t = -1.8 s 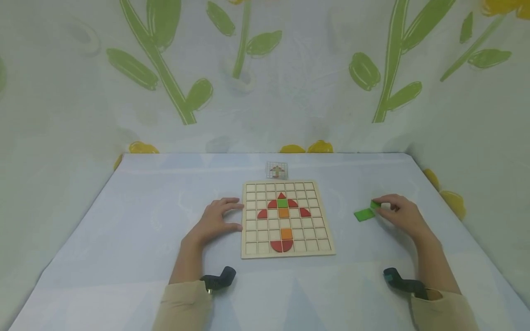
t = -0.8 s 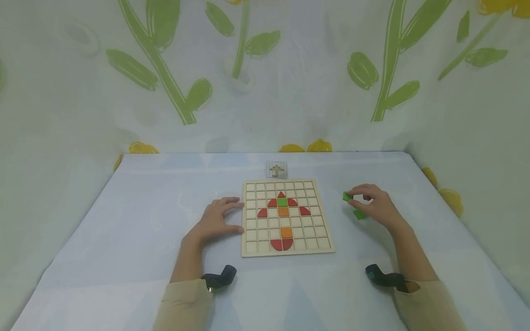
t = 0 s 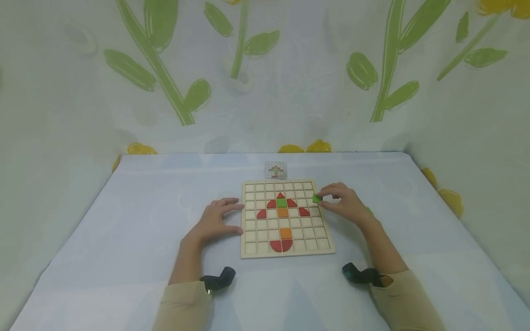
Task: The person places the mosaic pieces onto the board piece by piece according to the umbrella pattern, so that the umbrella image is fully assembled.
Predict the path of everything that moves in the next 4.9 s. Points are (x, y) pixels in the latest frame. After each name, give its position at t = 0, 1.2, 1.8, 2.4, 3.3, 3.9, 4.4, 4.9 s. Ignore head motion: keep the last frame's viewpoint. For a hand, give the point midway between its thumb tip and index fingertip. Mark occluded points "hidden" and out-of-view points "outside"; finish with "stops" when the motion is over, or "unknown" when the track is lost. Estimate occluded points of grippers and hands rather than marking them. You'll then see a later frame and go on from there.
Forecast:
green square mosaic tile: (317, 199) (274, 209) (271, 213) stops
right hand: (317, 201) (274, 212) (271, 217) (271, 216) (295, 209) (317, 209) (335, 213) (348, 215)

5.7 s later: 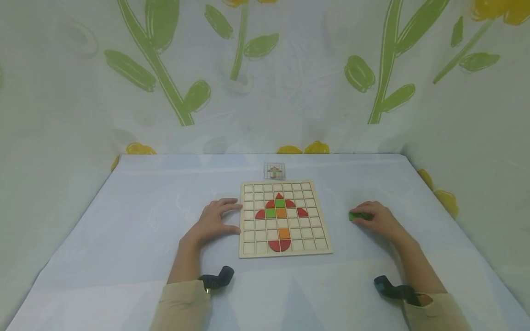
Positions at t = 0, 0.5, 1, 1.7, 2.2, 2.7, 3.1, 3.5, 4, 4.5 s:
green square mosaic tile: (354, 216) (345, 215) (336, 213) (318, 212) (304, 211) (293, 213) stops
right hand: (353, 218) (345, 217) (335, 215) (317, 214) (302, 214) (292, 215) (289, 215) (290, 215) (302, 213) (317, 212)

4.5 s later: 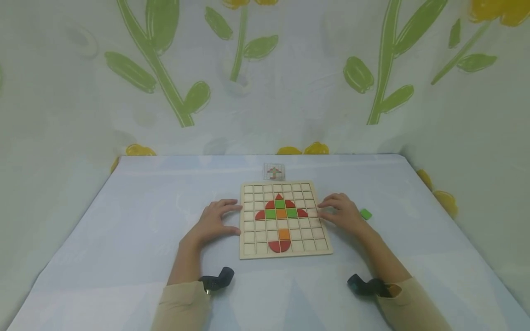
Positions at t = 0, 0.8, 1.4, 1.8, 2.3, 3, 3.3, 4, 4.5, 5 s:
green square mosaic tile: (365, 214) (365, 214) (365, 215) (365, 214) (358, 214) (343, 213) (336, 211) (315, 212) (300, 210) (286, 217)
right hand: (317, 213) (347, 215) (363, 218) (366, 218) (359, 217) (346, 217) (338, 216) (316, 215) (302, 215) (287, 222)

